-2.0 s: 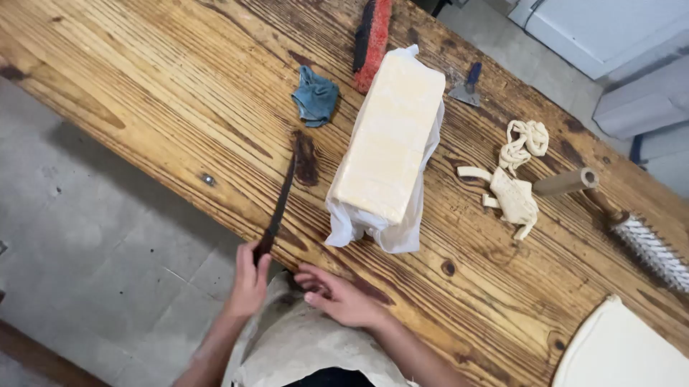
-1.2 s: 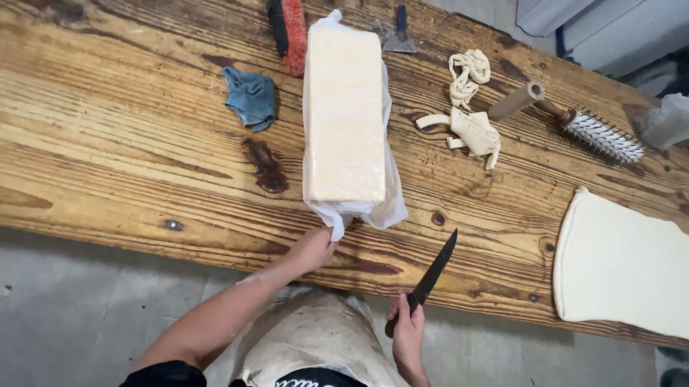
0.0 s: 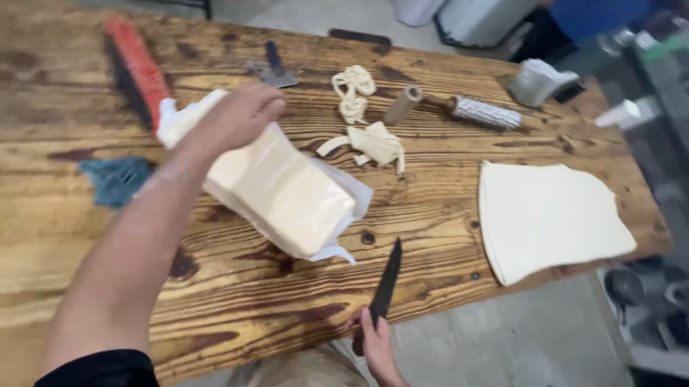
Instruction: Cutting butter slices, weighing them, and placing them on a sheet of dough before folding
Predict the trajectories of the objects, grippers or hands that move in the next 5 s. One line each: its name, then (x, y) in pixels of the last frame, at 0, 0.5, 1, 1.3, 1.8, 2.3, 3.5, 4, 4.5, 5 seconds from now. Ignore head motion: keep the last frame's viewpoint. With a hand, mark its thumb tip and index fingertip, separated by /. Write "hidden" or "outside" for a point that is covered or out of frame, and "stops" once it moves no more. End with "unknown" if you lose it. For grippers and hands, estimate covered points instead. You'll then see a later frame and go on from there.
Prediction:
black-handled knife: (383, 292) (325, 252) (334, 187) (326, 131) (352, 212) (369, 256) (359, 274) stops
large butter block: (274, 185) (256, 185) (247, 212) (263, 215) (269, 219) stops
white plastic butter wrapper: (291, 196) (280, 183) (232, 214) (238, 233) (251, 247) (243, 248) (250, 265) (233, 281) (236, 280) (239, 265)
left hand: (283, 103)/(285, 103) (251, 122)/(228, 131) (195, 231)/(168, 231) (224, 284)/(211, 282) (243, 347)/(233, 306) (181, 346)/(189, 341) (293, 332)/(297, 329) (288, 356)/(287, 366) (283, 333)/(269, 345) (247, 350)/(242, 351)
right hand: (365, 310)/(353, 321) (304, 259)/(295, 255) (326, 183)/(323, 182) (316, 144)/(315, 147) (351, 235)/(346, 225) (374, 279)/(383, 263) (352, 344)/(357, 342) (309, 344)/(298, 346) (303, 340)/(302, 346) (291, 357)/(290, 357)

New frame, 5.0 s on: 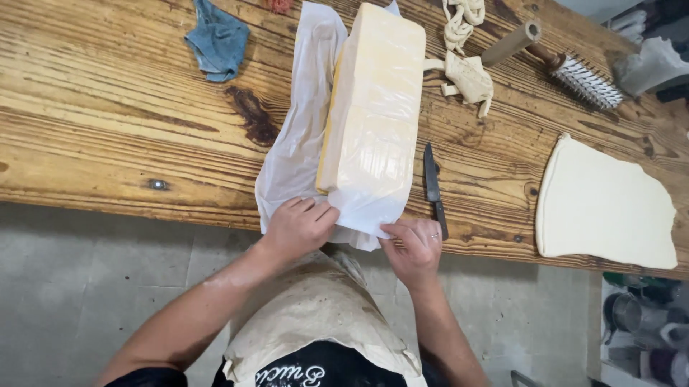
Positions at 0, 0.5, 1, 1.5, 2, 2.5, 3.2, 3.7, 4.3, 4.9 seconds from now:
black-handled knife: (433, 190) (433, 190) (433, 190) (433, 190) (433, 190) (433, 190) (467, 229) (482, 247) (504, 204) (388, 188)
white plastic butter wrapper: (334, 145) (334, 134) (331, 143) (388, 135) (373, 116) (428, 109) (418, 162) stops
left hand: (333, 216)/(329, 216) (375, 178)/(378, 160) (315, 105)/(309, 80) (501, 39)/(517, 19) (451, 176)/(484, 170) (406, 193)/(412, 153) (409, 244)/(416, 229) (406, 263)/(407, 242) (390, 266)/(388, 257) (334, 143)/(329, 135)
right hand: (380, 229)/(382, 228) (395, 212)/(398, 210) (400, 224)/(406, 221) (426, 215)/(453, 191) (394, 65)/(420, 90) (535, 36)/(534, 61) (500, 239)/(507, 243) (494, 262)/(502, 260) (514, 238)/(511, 224) (437, 214)/(430, 200)

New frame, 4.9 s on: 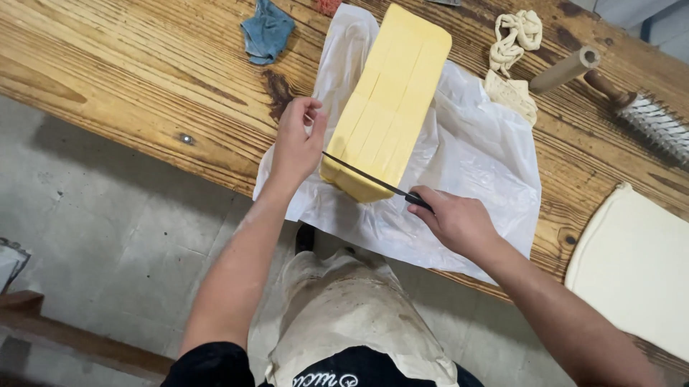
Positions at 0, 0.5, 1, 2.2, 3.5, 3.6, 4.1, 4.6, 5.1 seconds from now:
black-handled knife: (385, 185) (380, 180) (384, 181) (372, 185) (367, 202) (372, 207) (384, 182) (378, 187) (381, 188)
left hand: (321, 114)/(318, 106) (324, 106)/(321, 102) (326, 112)/(321, 98) (318, 141)/(307, 126) (305, 185)/(300, 178) (297, 174)/(296, 165) (319, 95)/(318, 89) (310, 108)/(312, 100) (311, 116)/(311, 103)
right hand: (413, 209)/(413, 195) (409, 203)/(408, 192) (410, 203)/(414, 196) (398, 207)/(404, 200) (389, 219)/(392, 212) (393, 225)/(397, 215) (409, 205)/(415, 195) (405, 210)/(409, 198) (403, 209)/(418, 205)

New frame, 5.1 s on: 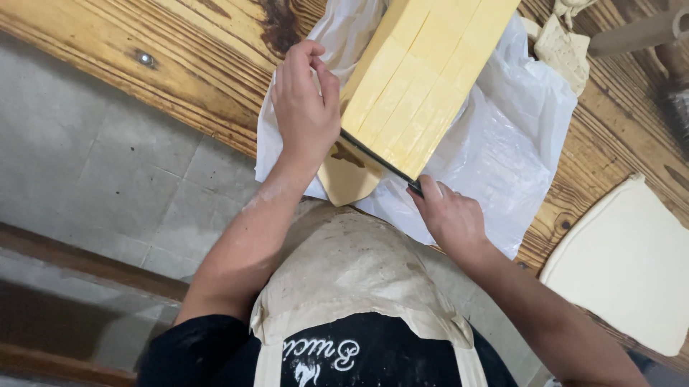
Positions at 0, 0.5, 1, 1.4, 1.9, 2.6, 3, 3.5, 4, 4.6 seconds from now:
black-handled knife: (392, 168) (386, 164) (381, 168) (380, 169) (380, 173) (380, 171) (371, 167) (362, 170) (377, 194) (476, 184)
broad notched butter slice: hidden hidden hidden hidden hidden (322, 137) (331, 151) (314, 164) (309, 182) (229, 163)
left hand: (321, 74)/(323, 54) (314, 78)/(307, 61) (328, 110)/(311, 86) (323, 112)/(294, 87) (325, 120)/(292, 105) (290, 139)/(278, 132) (323, 162)/(312, 164) (335, 177)/(324, 163) (303, 209)/(309, 178) (237, 196)/(232, 163)
right hand: (411, 193)/(429, 192) (403, 189)/(421, 177) (397, 190)/(415, 189) (396, 189)/(414, 191) (390, 183)/(406, 188) (373, 175)/(385, 170) (381, 186)/(395, 183) (394, 203)/(394, 185) (413, 237)/(410, 218) (478, 225)/(491, 206)

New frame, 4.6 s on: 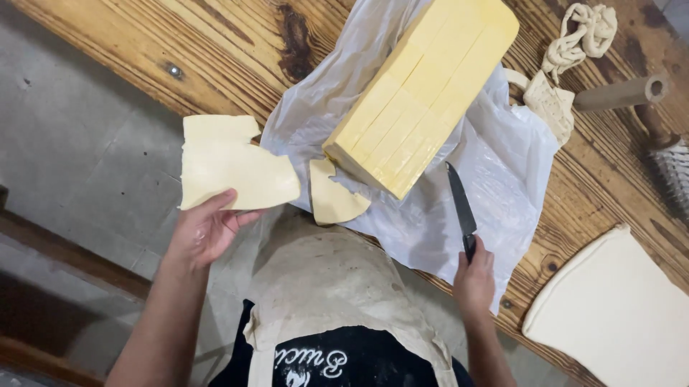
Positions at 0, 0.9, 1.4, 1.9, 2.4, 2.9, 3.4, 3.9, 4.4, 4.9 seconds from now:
black-handled knife: (464, 215) (441, 219) (441, 219) (441, 219) (441, 219) (441, 219) (441, 219) (441, 219) (441, 219) (432, 206)
small triangular butter slice: (334, 198) (325, 205) (195, 222) (34, 242) outside outside outside hidden hidden hidden
broad notched butter slice: (233, 166) (175, 288) outside outside outside outside outside hidden hidden hidden
left hand: (235, 195)/(236, 166) (192, 300)/(183, 282) outside outside (32, 371)/(34, 366) outside/(5, 346) outside outside/(10, 271) (105, 244)/(116, 237) (146, 234)/(153, 232)
right hand: (463, 253)/(477, 237) (352, 201)/(366, 198) unknown

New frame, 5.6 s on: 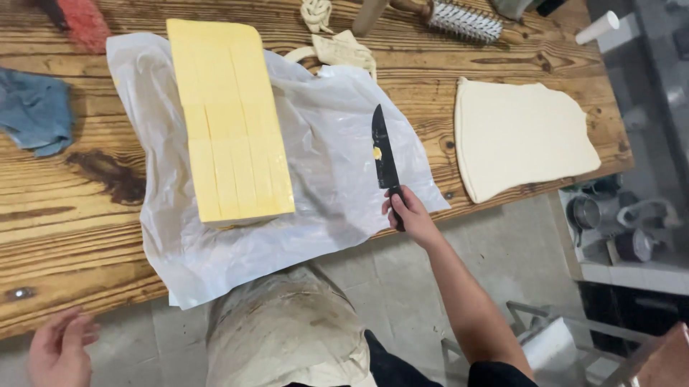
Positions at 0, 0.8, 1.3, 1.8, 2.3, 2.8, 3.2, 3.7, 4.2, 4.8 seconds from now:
black-handled knife: (388, 170) (268, 203) (272, 201) (270, 203) (268, 205) (269, 204) (264, 206) (279, 207) (287, 202) (288, 207)
left hand: (76, 315)/(80, 310) (147, 177)/(134, 168) (156, 171)/(140, 158) (167, 178)/(139, 156) (190, 194)/(153, 184) (188, 195)/(148, 192) (184, 197)/(147, 194) (190, 200)/(155, 202) (201, 204)/(166, 210) (199, 206)/(178, 221)
right hand: (393, 194)/(388, 198) (308, 209)/(307, 198) (306, 209)/(313, 199) (304, 209)/(306, 199) (303, 212)/(304, 201) (305, 211)/(306, 201) (301, 215)/(304, 204) (305, 215)/(310, 208) (309, 214)/(309, 215) (295, 212)/(284, 213)

